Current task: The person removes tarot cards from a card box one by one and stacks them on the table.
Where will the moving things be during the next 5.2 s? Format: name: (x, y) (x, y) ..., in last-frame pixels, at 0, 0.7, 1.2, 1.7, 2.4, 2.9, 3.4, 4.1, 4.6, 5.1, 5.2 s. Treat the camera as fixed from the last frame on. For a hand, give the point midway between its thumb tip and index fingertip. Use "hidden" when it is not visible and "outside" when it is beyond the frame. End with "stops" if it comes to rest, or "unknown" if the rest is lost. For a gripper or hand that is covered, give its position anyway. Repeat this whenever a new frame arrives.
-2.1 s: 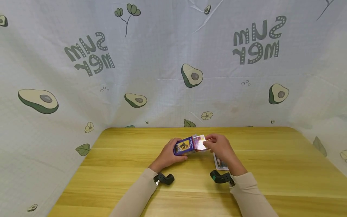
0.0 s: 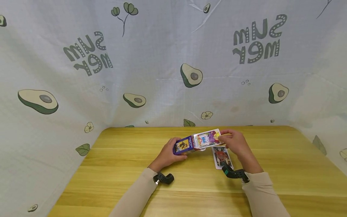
tarot card with yellow sun and purple angel: (208, 139) (212, 137) (214, 139) (218, 142) (220, 141) (221, 139) (222, 143) (225, 151) (224, 154) stops
right hand: (226, 136) (231, 134) (233, 135) (237, 136) (236, 134) (237, 136) (236, 135) (235, 140) (233, 144) stops

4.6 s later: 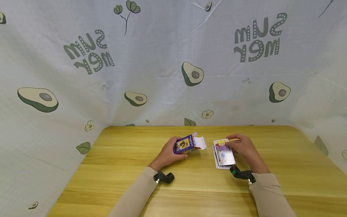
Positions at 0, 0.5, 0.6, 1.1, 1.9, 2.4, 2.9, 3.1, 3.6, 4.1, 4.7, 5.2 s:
tarot card with yellow sun and purple angel: (224, 152) (230, 148) (230, 147) (230, 149) (231, 151) (230, 153) (227, 156) stops
right hand: (233, 142) (234, 143) (234, 143) (234, 146) (234, 147) (234, 148) (234, 146) (233, 145) (227, 139) (218, 137) (208, 140) (206, 142)

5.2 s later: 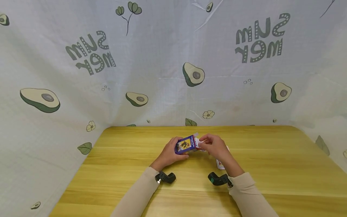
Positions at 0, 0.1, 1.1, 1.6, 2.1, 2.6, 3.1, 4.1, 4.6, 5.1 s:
tarot card with green oval wreath: hidden hidden hidden (197, 143) (198, 142) (199, 142) (201, 142) (206, 141) (210, 140) (213, 138)
right hand: (206, 143) (206, 143) (205, 146) (205, 147) (208, 145) (211, 143) (215, 142) (225, 141) (230, 140) (234, 138)

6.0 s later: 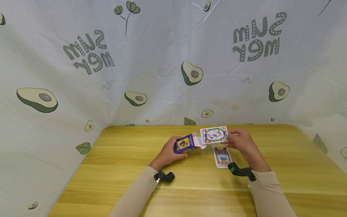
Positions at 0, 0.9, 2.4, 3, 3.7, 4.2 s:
tarot card with green oval wreath: (214, 135) (217, 136) (219, 141) (222, 145) (223, 150) (223, 153)
right hand: (234, 135) (234, 134) (234, 134) (234, 135) (234, 141) (235, 145)

